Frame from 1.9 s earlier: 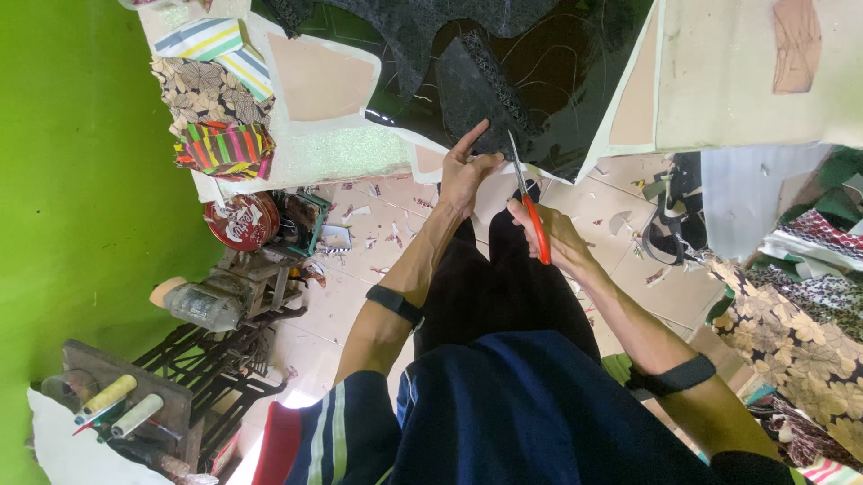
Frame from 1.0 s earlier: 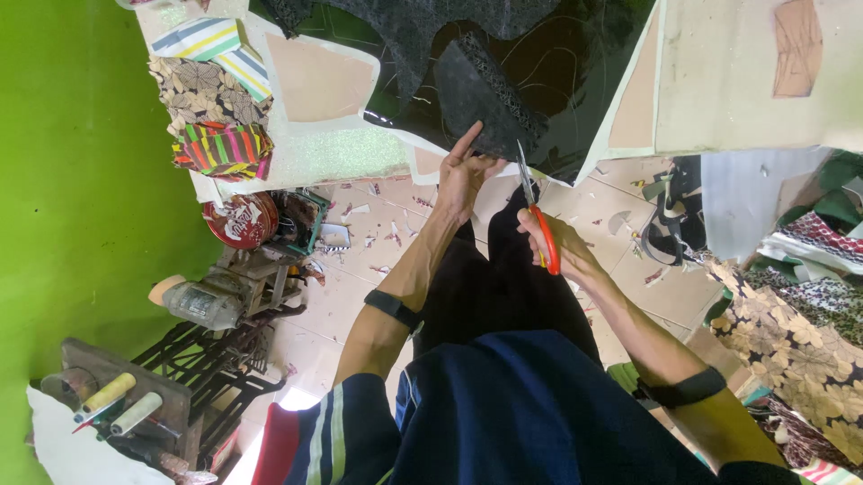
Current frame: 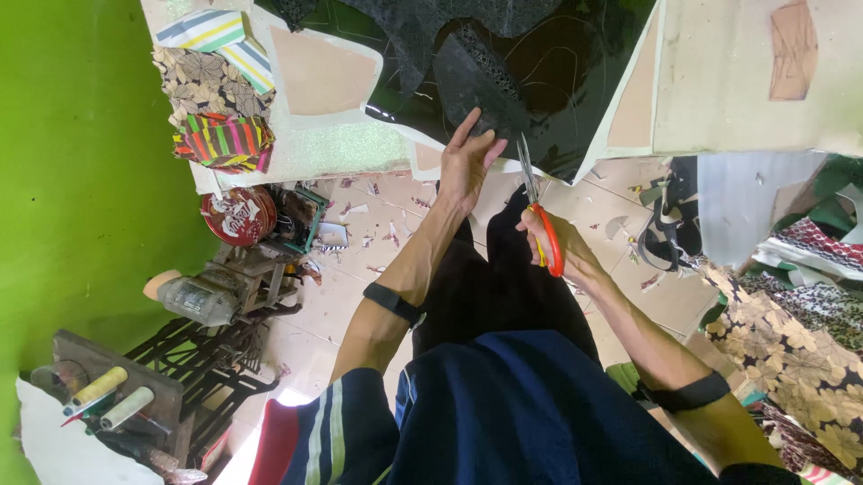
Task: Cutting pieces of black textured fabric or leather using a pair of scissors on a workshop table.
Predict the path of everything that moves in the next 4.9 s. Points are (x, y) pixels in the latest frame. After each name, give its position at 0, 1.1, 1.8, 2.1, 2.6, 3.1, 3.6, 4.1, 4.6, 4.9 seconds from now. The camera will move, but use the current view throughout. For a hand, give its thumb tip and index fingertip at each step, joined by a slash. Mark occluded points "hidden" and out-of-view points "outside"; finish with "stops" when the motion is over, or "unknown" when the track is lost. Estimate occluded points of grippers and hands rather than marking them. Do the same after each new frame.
scissors with orange and yellow handles: (535, 205) (528, 196) (529, 201) (531, 191) (535, 196) (535, 197) (537, 193) (539, 189) (541, 183) (542, 166)
leaf-shaped black speckled fabric piece: (479, 88) (475, 90) (485, 96) (492, 104) (503, 113) (509, 124) (519, 132) (531, 146) (529, 140) (537, 141)
left hand: (489, 137)/(481, 111) (497, 154)/(478, 118) (503, 159)/(485, 125) (509, 167)/(493, 130) (510, 164)/(498, 128) (505, 165)/(495, 132) (511, 175)/(500, 125) (517, 173)/(507, 124) (515, 157)/(506, 113) (525, 161)/(514, 107)
right hand: (527, 209)/(522, 234) (515, 200)/(523, 229) (516, 206)/(528, 237) (517, 196)/(530, 228) (522, 202)/(533, 235) (521, 200)/(543, 238) (521, 199)/(539, 232) (522, 196)/(536, 223) (524, 192)/(545, 222) (525, 175)/(545, 206)

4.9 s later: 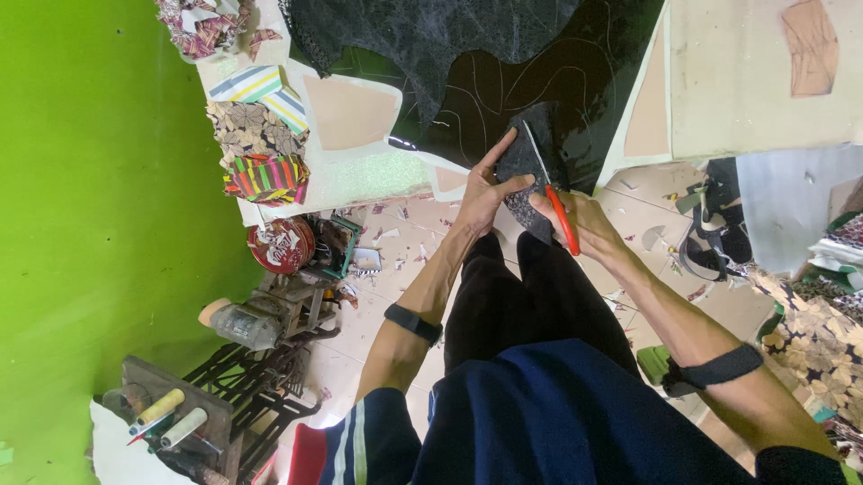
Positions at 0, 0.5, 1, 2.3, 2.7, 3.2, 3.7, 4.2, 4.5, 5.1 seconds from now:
scissors with orange and yellow handles: (549, 187) (551, 181) (540, 180) (626, 134) (842, 193) (672, 176) (545, 212) (536, 226) (524, 232) (529, 226)
leaf-shaped black speckled fabric piece: (529, 172) (525, 177) (483, 184) (339, 138) stops
large black textured fabric sheet: (431, 34) (431, 34) (431, 34) outside outside (472, 4) (516, 53) (512, 71) stops
small black fabric offcut: hidden hidden (541, 144) (601, 171) (775, 205) hidden hidden hidden hidden hidden
left hand: (531, 184)/(518, 132) (532, 188)/(524, 131) (505, 194)/(501, 135) (434, 107)/(432, 88) (449, 93)/(447, 78) (465, 108)/(453, 78) (496, 164)/(494, 131) (503, 167)/(494, 137) (486, 168)/(480, 136) (512, 180)/(514, 143)
right hand: (532, 197)/(555, 225) (536, 191)/(552, 217) (526, 191)/(551, 219) (617, 163)/(637, 149) (778, 211)/(827, 215) (642, 177)/(655, 188) (533, 215)/(532, 239) (524, 230)/(528, 260) (512, 233)/(518, 265) (520, 225)/(512, 254)

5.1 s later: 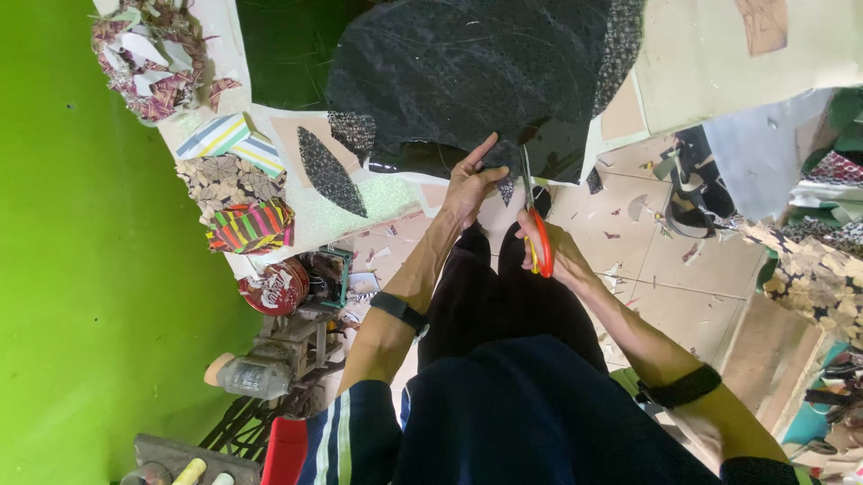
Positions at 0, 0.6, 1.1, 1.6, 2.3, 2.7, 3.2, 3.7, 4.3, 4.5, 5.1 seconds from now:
scissors with orange and yellow handles: (531, 212) (528, 213) (525, 210) (527, 215) (525, 201) (517, 189) (514, 187) (511, 185) (504, 173) (503, 178) (497, 162)
left hand: (505, 172)/(499, 136) (506, 177)/(496, 140) (506, 180)/(497, 144) (503, 168)/(492, 137) (502, 164)/(490, 131) (497, 159)/(482, 127) (491, 154)/(473, 122) (481, 146)/(461, 118) (479, 150)/(458, 119) (469, 145)/(449, 116) (471, 148)/(446, 113)
right hand: (524, 212)/(522, 242) (518, 215)/(517, 245) (511, 211)/(524, 246) (513, 219)/(531, 257) (510, 205)/(533, 241) (503, 195)/(530, 231) (499, 191)/(525, 230) (497, 190)/(521, 223) (490, 174)/(517, 210) (488, 181)/(519, 212) (482, 165)/(512, 199)

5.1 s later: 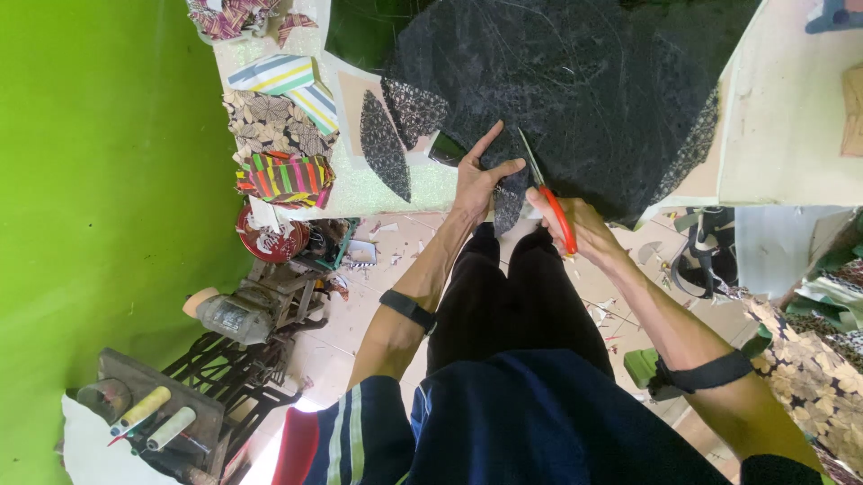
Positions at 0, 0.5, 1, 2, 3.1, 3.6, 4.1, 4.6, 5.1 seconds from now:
scissors with orange and yellow handles: (545, 190) (538, 186) (534, 182) (522, 158) (498, 153) (482, 140) (473, 144) (460, 136) (445, 116)
large black textured fabric sheet: (553, 102) (550, 102) (537, 100) (539, 101) (520, 107) (511, 114) (503, 116) (497, 116) (490, 112)
left hand: (521, 166)/(506, 123) (509, 158)/(491, 119) (495, 144)/(475, 110) (492, 135)/(473, 101) (451, 131)/(442, 105) (451, 133)/(438, 100) (441, 130)/(433, 102) (435, 130)/(419, 93) (428, 120)/(413, 89)
right hand: (531, 189)/(546, 229) (524, 190)/(540, 224) (522, 188)/(547, 221) (507, 165)/(542, 197) (484, 158)/(518, 189) (472, 132)/(490, 174) (462, 139)/(491, 178) (447, 128)/(477, 171) (432, 107)/(455, 150)

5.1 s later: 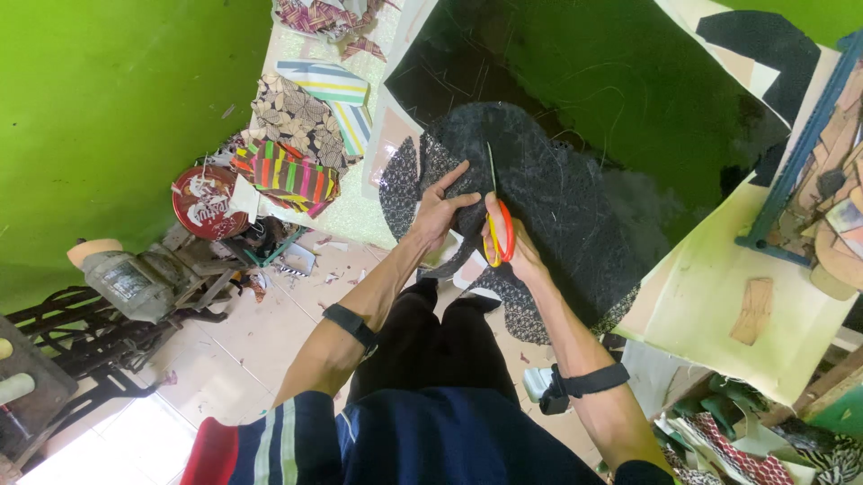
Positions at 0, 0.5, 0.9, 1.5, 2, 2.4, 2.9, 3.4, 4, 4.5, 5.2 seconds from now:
scissors with orange and yellow handles: (496, 205) (505, 173) (518, 153) (557, 148) (605, 219) (641, 201) (539, 257) (539, 239) (548, 239) (551, 233) (554, 218)
large black textured fabric sheet: (529, 216) (537, 210) (549, 206) (585, 232) (635, 209) (730, 176) (750, 195) stops
curved black fabric piece: hidden hidden hidden (491, 162) (488, 153) (508, 174) (503, 169) (510, 166) (517, 164) (524, 158) (531, 150)
left hand: (478, 199)/(470, 164) (480, 193)/(478, 155) (486, 191)/(486, 149) (495, 195)/(501, 150) (485, 172)/(473, 119) (509, 183)/(497, 156) (498, 188)/(492, 163) (515, 192)/(499, 160) (521, 188)/(508, 158) (526, 178)/(515, 148) (537, 175)/(525, 141)
right hand: (492, 195)/(488, 233) (500, 165)/(486, 191) (516, 145)/(500, 163) (539, 146)/(537, 181) (572, 242)/(622, 219) (611, 219)/(643, 227) (538, 260)/(529, 287) (532, 240)/(528, 270) (534, 242)/(544, 275) (536, 235)/(548, 270) (539, 221)/(550, 257)

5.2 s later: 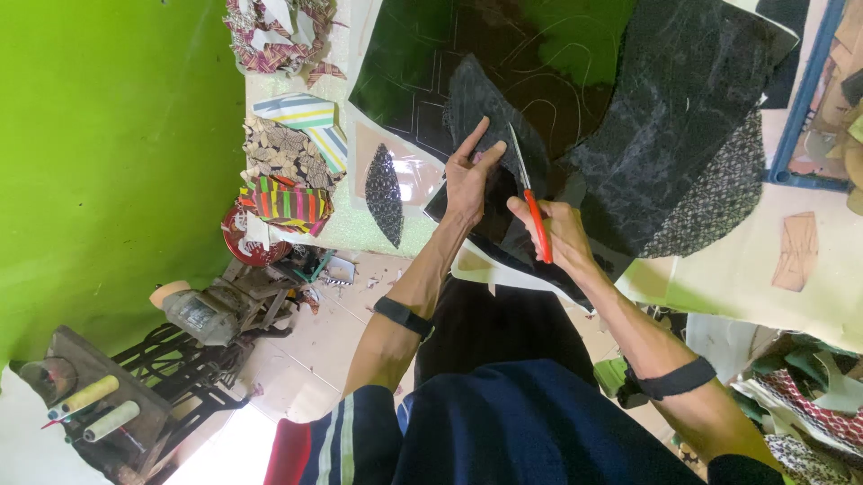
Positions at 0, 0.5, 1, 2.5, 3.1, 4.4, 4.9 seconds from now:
scissors with orange and yellow handles: (529, 193) (535, 180) (535, 180) (535, 223) (643, 150) (646, 160) (653, 153)
curved black fabric piece: (495, 128) (492, 116) (490, 106) (472, 141) (490, 153) (513, 166) (505, 156)
left hand: (505, 153)/(489, 120) (515, 160)/(496, 117) (510, 157)/(493, 117) (478, 179)/(465, 151) (481, 198)/(468, 157) (486, 206)/(486, 157) (493, 181)/(487, 156)
right hand: (511, 199)/(534, 233) (518, 184)/(533, 216) (522, 182)/(525, 213) (518, 235)/(547, 247) (615, 168)/(644, 156) (551, 132)/(556, 147) (637, 155)/(661, 136)

